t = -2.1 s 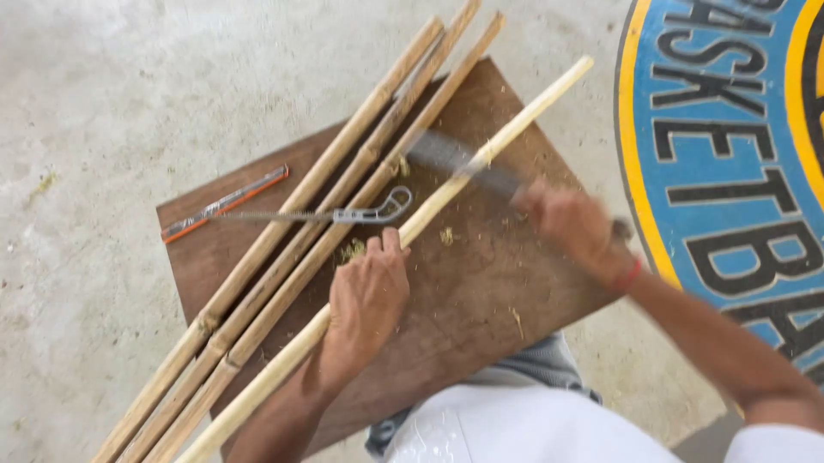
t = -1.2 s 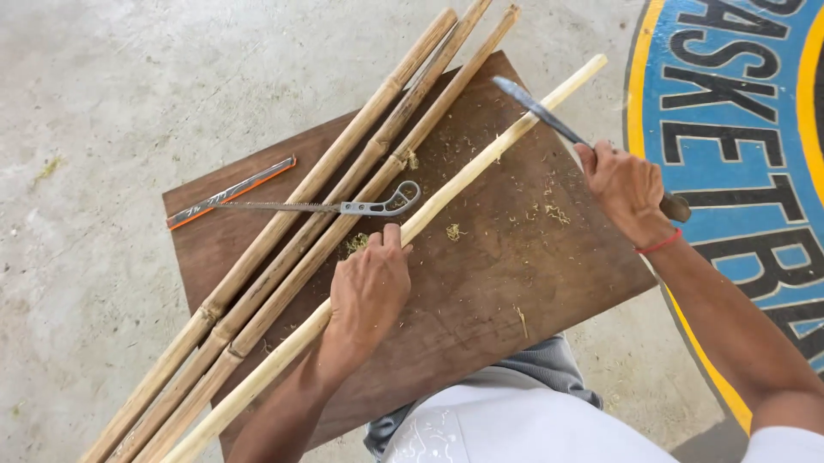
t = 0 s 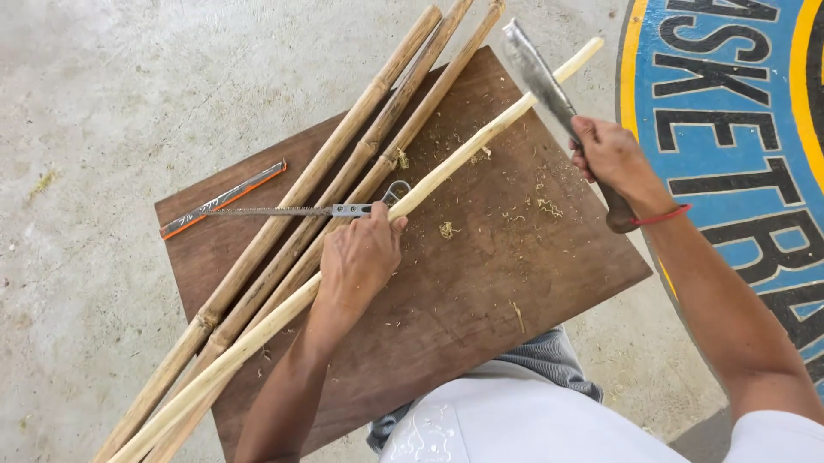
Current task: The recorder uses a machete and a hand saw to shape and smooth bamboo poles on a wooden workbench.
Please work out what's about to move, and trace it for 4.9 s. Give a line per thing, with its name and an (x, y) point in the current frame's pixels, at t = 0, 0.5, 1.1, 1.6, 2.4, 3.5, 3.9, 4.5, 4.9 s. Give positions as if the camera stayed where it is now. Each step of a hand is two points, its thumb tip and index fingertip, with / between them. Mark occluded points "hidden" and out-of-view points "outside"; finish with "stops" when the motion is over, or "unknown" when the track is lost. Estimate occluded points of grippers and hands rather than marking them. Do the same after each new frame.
pale shaved bamboo pole: (382, 225) (388, 224) (395, 236) (377, 260) (387, 257) (383, 259) (372, 264) (370, 260) (377, 252)
machete: (568, 118) (506, 173) (581, 103) (610, 81) (556, 147) (592, 93) (590, 88) (611, 91) (502, 190)
left hand: (401, 214)/(382, 230) (414, 206)/(397, 227) (392, 243)/(374, 251) (361, 285)/(342, 310) (365, 286)/(361, 303) (368, 289)/(349, 306) (363, 290)/(344, 307) (372, 275)/(354, 279) (374, 272)/(357, 251)
right hand: (574, 117)/(571, 149) (521, 185)/(534, 199) (581, 109)/(593, 119) (600, 80)/(616, 97) (555, 152)/(574, 162) (590, 99)/(608, 111) (586, 94)/(609, 113) (604, 92)/(623, 110) (513, 187)/(536, 201)

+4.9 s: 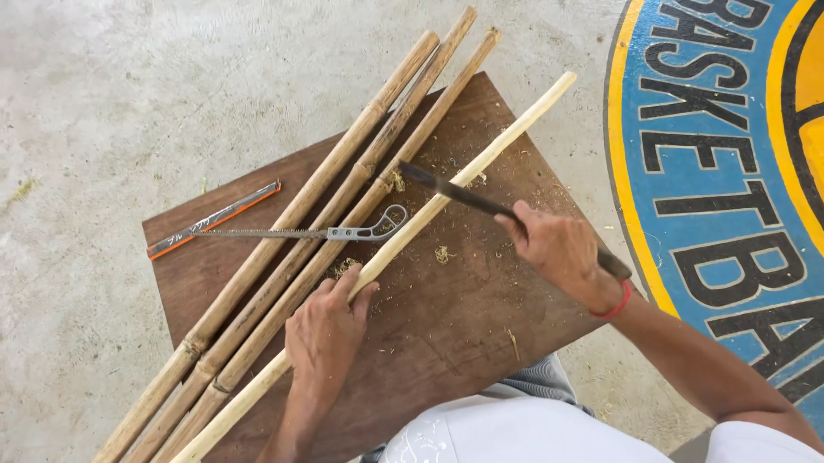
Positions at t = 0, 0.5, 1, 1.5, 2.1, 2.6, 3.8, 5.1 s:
pale shaved bamboo pole: (372, 269) (357, 268) (355, 267) (360, 267) (361, 268) (358, 271) (342, 281) (337, 283)
machete: (498, 210) (532, 157) (581, 130) (604, 133) (549, 163) (541, 176) (522, 190) (574, 136)
left hand: (369, 289)/(351, 268) (357, 282)/(336, 275) (355, 281)/(332, 274) (360, 279)/(339, 277) (366, 269)/(345, 293) (365, 267)/(347, 295) (360, 279)/(339, 255) (358, 277)/(337, 279)
right hand: (509, 208)/(531, 221) (532, 169)/(551, 187) (578, 137)/(592, 151) (599, 131)/(613, 146) (551, 173)/(567, 186) (543, 188)/(562, 196) (526, 203)/(545, 207) (570, 141)/(588, 161)

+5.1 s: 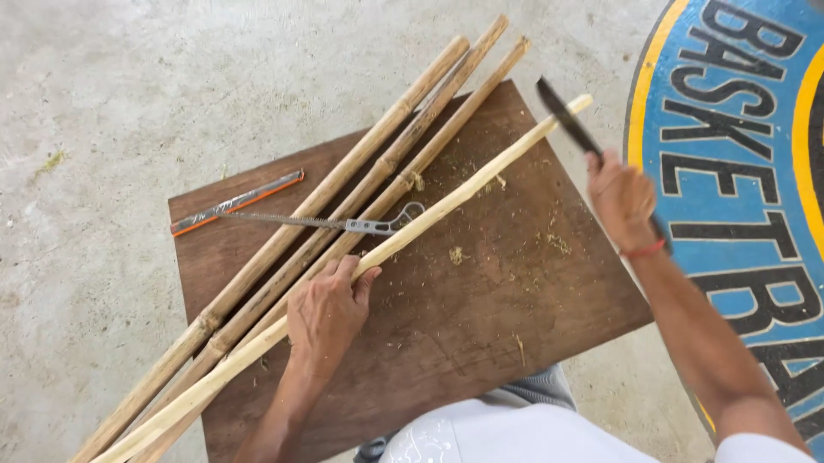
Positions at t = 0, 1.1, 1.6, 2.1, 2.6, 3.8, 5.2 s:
pale shaved bamboo pole: (350, 275) (342, 276) (344, 281) (342, 278) (350, 270) (345, 284) (359, 292)
machete: (591, 148) (616, 151) (515, 214) (547, 181) (623, 153) (603, 148) (626, 126)
left hand: (372, 271)/(350, 271) (367, 277)/(363, 253) (371, 275)/(351, 257) (372, 275)/(345, 274) (369, 273)/(345, 271) (358, 280)/(341, 289) (345, 298)/(329, 344)
right hand: (587, 152)/(603, 173) (611, 158)/(625, 177) (519, 226)/(539, 240) (547, 188)/(564, 204) (621, 156)/(632, 175) (601, 153)/(615, 169) (614, 135)/(629, 153)

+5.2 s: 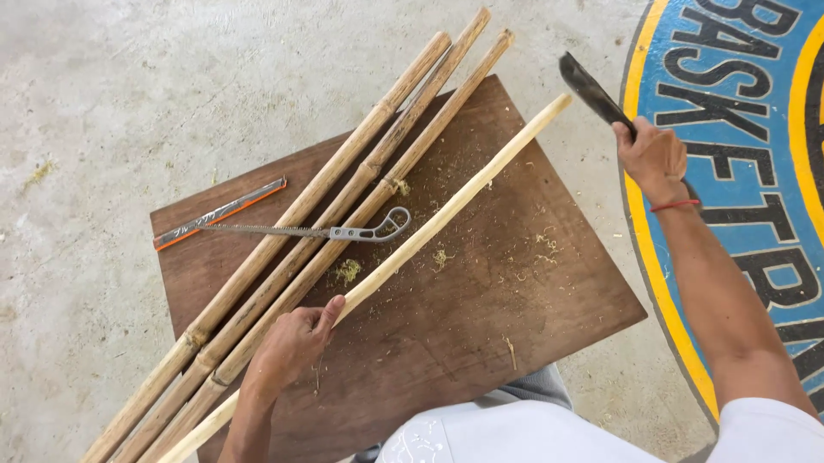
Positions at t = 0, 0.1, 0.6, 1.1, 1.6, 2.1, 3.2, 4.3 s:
pale shaved bamboo pole: (353, 298) (355, 302) (356, 304) (362, 291) (365, 281) (360, 284) (379, 276) (387, 279)
machete: (618, 120) (614, 124) (601, 130) (618, 135) (623, 131) (603, 142) (518, 208) (542, 166)
left hand: (338, 305)/(324, 353) (340, 302)/(326, 352) (341, 302)/(322, 351) (355, 307)/(341, 303) (351, 300)/(338, 302) (351, 283)/(347, 303) (369, 281)/(366, 304) (361, 302)/(361, 324)
right hand: (606, 129)/(622, 146) (611, 127)/(629, 147) (600, 137)/(614, 153) (614, 143)/(630, 159) (616, 142)/(632, 158) (603, 150)/(616, 161) (534, 210)/(548, 209) (543, 179)/(555, 179)

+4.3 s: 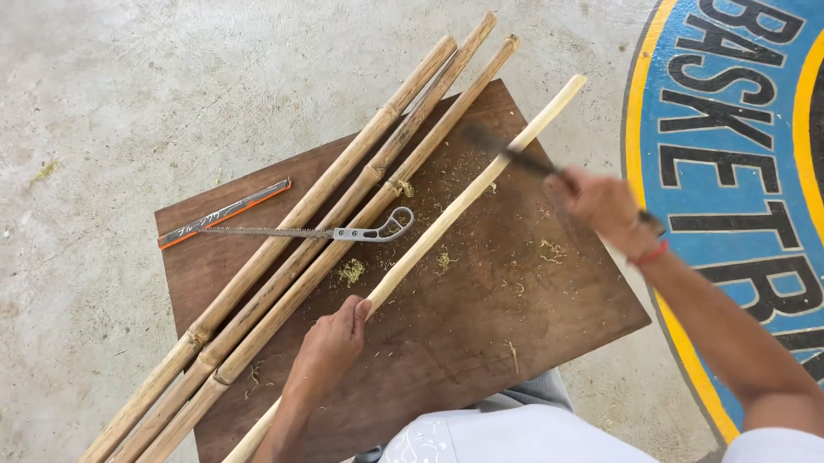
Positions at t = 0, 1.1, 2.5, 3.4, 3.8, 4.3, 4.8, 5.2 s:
pale shaved bamboo pole: (391, 279) (384, 274) (374, 295) (355, 262) (345, 244) (402, 255) (411, 241) (414, 241)
machete: (547, 171) (587, 153) (637, 131) (649, 114) (623, 121) (591, 158) (586, 154) (594, 153)
left hand: (365, 301)/(365, 324) (386, 274)/(377, 297) (375, 291)/(368, 319) unknown
right hand: (548, 184)/(559, 184) (587, 162)/(605, 173) (634, 135)/(651, 151) (650, 131)/(650, 157) (628, 139)/(639, 166) (589, 166)/(606, 180) (584, 161)/(599, 174) (590, 162)/(607, 173)

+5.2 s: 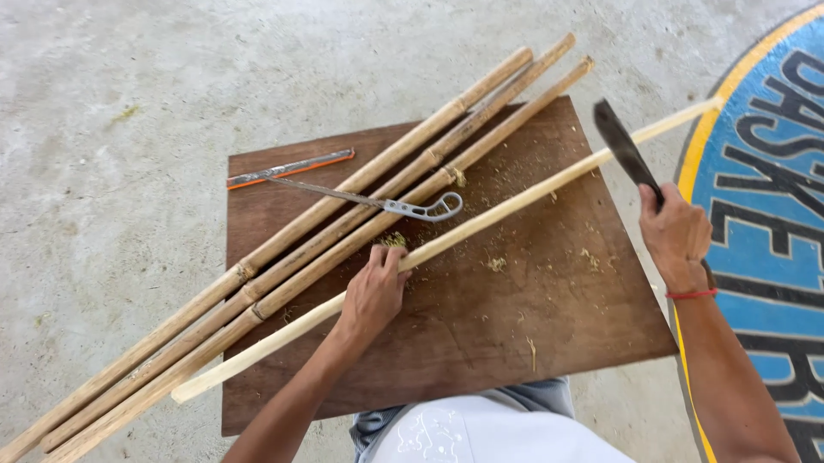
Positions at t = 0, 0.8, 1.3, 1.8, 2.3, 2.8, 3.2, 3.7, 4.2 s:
pale shaved bamboo pole: (453, 238) (432, 251) (435, 232) (435, 239) (441, 236) (446, 228) (453, 237) (449, 239) (435, 248)
machete: (645, 180) (614, 177) (661, 155) (680, 159) (659, 152) (595, 182) (620, 189) (649, 171) (685, 154)
left hand: (408, 270)/(400, 256) (435, 249)/(423, 248) (445, 237)/(429, 245) (445, 238)/(428, 253) (444, 229)/(425, 253) (446, 223)/(431, 249) (453, 241)/(430, 257) (450, 246)/(426, 270) (436, 257)/(413, 271)
right hand: (640, 188)/(655, 201) (615, 180)/(632, 194) (640, 169)/(653, 182) (661, 171)/(675, 184) (646, 157)/(661, 169) (597, 195)/(609, 200) (618, 194)/(634, 205) (633, 189)/(649, 200) (667, 167)/(686, 182)

